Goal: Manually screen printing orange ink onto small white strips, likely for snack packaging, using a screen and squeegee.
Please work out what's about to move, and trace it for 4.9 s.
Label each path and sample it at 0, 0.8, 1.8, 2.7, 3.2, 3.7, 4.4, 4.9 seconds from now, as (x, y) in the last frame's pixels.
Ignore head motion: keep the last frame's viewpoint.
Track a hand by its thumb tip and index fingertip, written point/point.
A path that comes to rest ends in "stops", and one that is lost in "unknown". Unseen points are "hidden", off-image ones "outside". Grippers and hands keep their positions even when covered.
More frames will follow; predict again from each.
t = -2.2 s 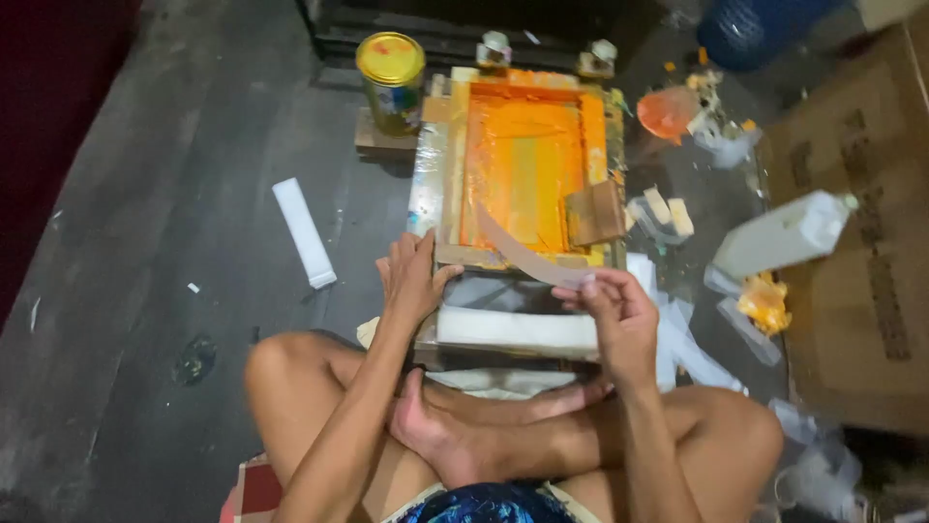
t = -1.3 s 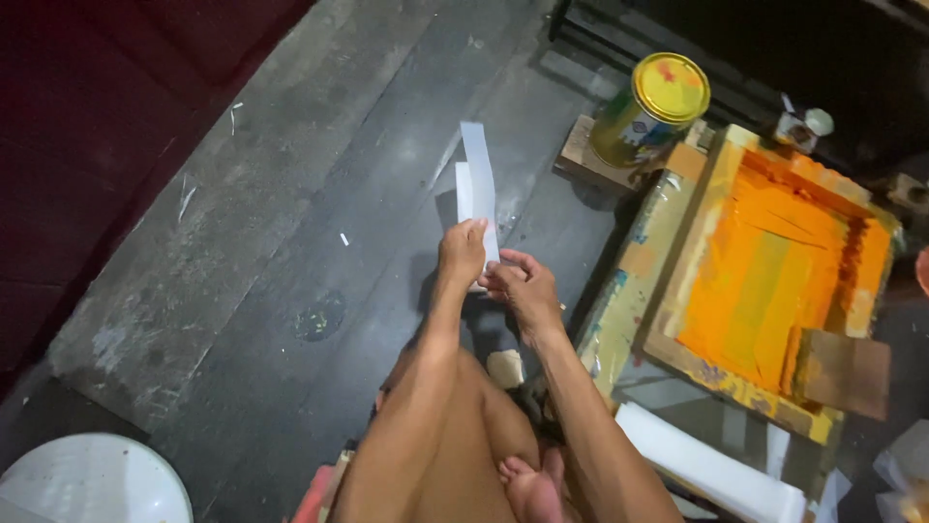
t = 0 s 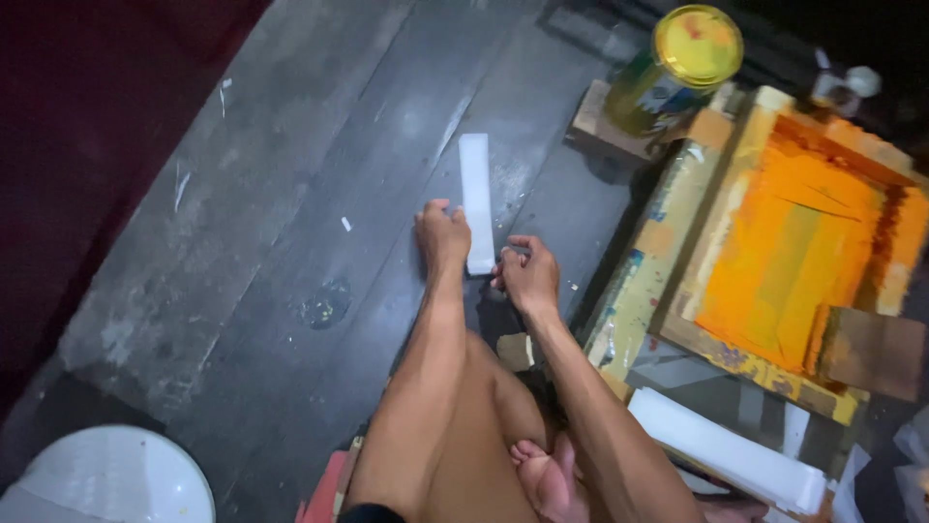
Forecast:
translucent white strip: hidden hidden outside outside (843, 503) (809, 484) (781, 393) (778, 381)
wooden printing screen with orange ink: (795, 254) (795, 254) (795, 254) (795, 254) (795, 254) (783, 275) (904, 281) (917, 289)
left hand: (455, 212)/(448, 206) outside/(787, 502) outside/(776, 496) outside/(838, 505) (739, 445)/(737, 438) (702, 396)/(690, 348) (860, 386)/(833, 314) (857, 382)/(831, 311)
right hand: (510, 252)/(511, 244) outside outside outside outside outside (749, 467)/(742, 440) (728, 444)/(745, 411)

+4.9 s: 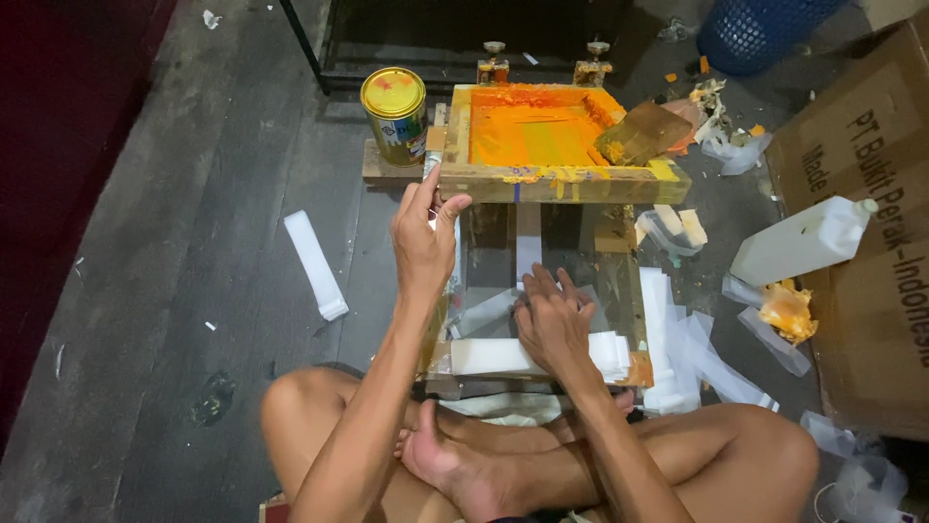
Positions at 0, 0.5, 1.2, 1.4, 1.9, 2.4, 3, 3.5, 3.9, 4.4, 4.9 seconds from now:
wooden printing screen with orange ink: (549, 138) (534, 174) (534, 183) stops
wooden squeegee: (642, 134) (642, 134) (595, 209) (580, 160) (533, 167) (540, 208) (535, 190) (533, 178) (532, 143) (541, 224) (539, 178)
left hand: (470, 197)/(439, 165) (469, 275)/(448, 243) (480, 194)/(454, 191) (479, 186)/(456, 181) (476, 188)/(453, 185) (473, 185)/(451, 181) (476, 192)/(456, 188) (474, 183)/(453, 179) (471, 178)/(455, 172) (474, 191)/(452, 185) (477, 185)/(455, 179)
right hand: (521, 306)/(526, 278) (550, 313)/(547, 294) (581, 234)/(616, 193) (573, 186)/(580, 161) (543, 191)/(531, 173) (554, 233)/(542, 213) (547, 218)/(544, 196) (544, 205)/(543, 183) (536, 168)/(540, 152) (549, 241)/(558, 210) (546, 203)/(549, 185)

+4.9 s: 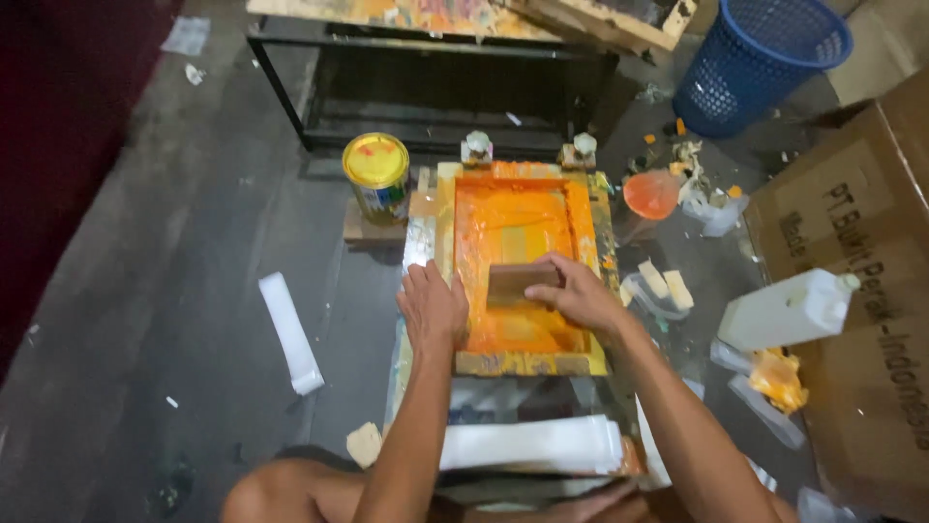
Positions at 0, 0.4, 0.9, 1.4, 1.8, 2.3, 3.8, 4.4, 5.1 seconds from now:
wooden squeegee: (523, 280) (517, 265) (522, 322) (516, 266) (529, 346) (524, 217) (523, 347) (524, 229) (524, 347)
right hand: (530, 295)/(533, 276) (527, 283)/(523, 264) (533, 335)/(530, 321) (517, 279)/(518, 258) (549, 355)/(533, 335) (530, 228)/(532, 212) (552, 358)/(529, 334) (532, 239)/(531, 222) (548, 361)/(525, 340)

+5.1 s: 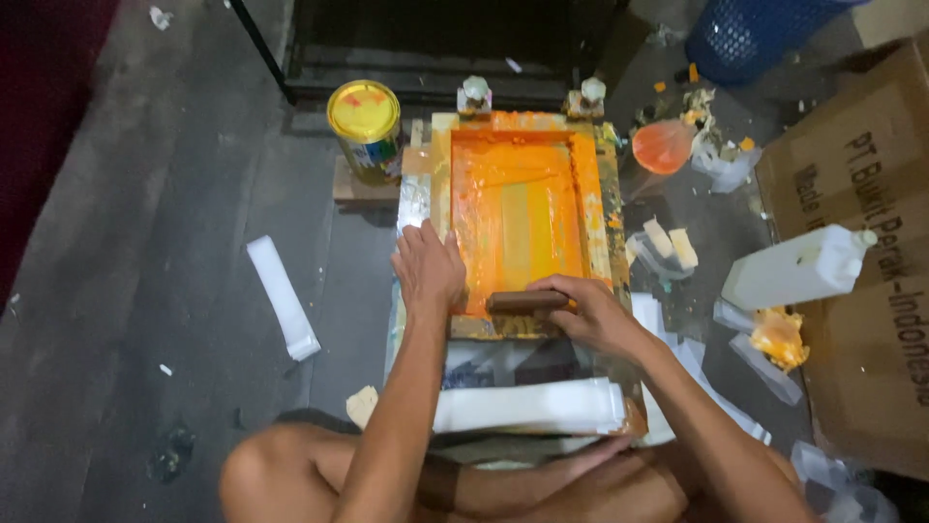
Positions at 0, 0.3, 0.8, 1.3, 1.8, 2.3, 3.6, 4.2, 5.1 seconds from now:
wooden squeegee: (527, 302) (530, 174) (527, 281) (522, 246) (521, 233) (521, 268) (526, 179) (522, 298) (520, 243)
right hand: (551, 315)/(528, 294) (539, 192)/(531, 169) (546, 298)/(530, 273) (536, 252)/(529, 240) (532, 247)/(525, 227) (539, 277)/(526, 257) (531, 196)/(528, 173) (544, 312)/(526, 286) (532, 256)/(523, 233)

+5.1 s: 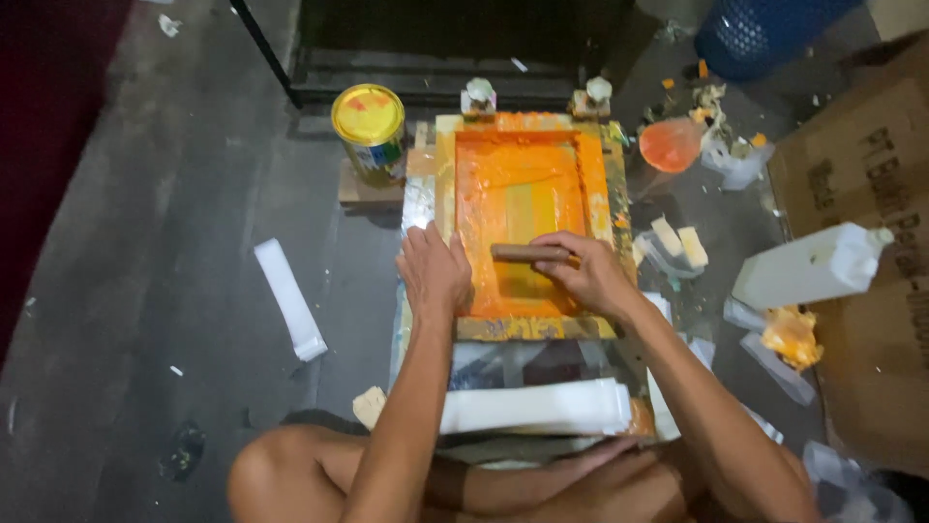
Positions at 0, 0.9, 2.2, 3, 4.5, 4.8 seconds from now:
translucent white strip: hidden hidden hidden hidden (524, 307) (515, 327)
wooden printing screen with orange ink: (524, 224) (524, 224) (524, 224) (524, 224) (546, 210) (544, 215)
wooden squeegee: (530, 254) (533, 194) (534, 204) (607, 269) (623, 310) (623, 310)
left hand: (456, 235)/(436, 228) (462, 237)/(445, 230) (459, 232)/(443, 226) (454, 236)/(433, 227) (457, 269)/(425, 255) (457, 277)/(425, 259)
right hand: (542, 268)/(533, 244) (538, 211)/(532, 188) (543, 219)/(534, 197) (607, 288)/(616, 271) (519, 371)/(532, 382) (527, 384)/(529, 393)

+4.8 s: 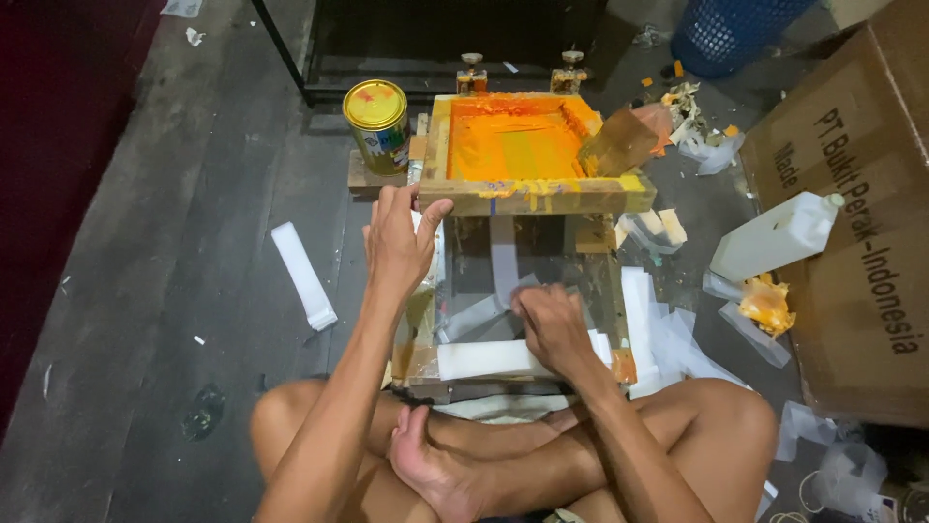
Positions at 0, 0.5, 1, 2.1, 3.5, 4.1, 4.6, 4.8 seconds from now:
translucent white strip: (504, 259) (540, 309) (541, 313) (533, 317) (533, 342) (533, 342) (509, 346) (509, 346)
wooden printing screen with orange ink: (525, 150) (513, 179) (510, 188) stops
left hand: (450, 200)/(424, 194) (457, 275)/(432, 244) (445, 306)/(471, 302) (449, 337)/(451, 332) (498, 365)/(508, 333) (499, 363)/(504, 337) (503, 361)/(507, 330) (461, 336)/(471, 319)
right hand: (515, 308)/(516, 317) (628, 297)/(625, 298) (633, 304)/(632, 299) (612, 342)/(606, 331) (569, 363)/(558, 330) (566, 363)/(561, 333) (567, 360)/(555, 355) (523, 330)/(513, 325)

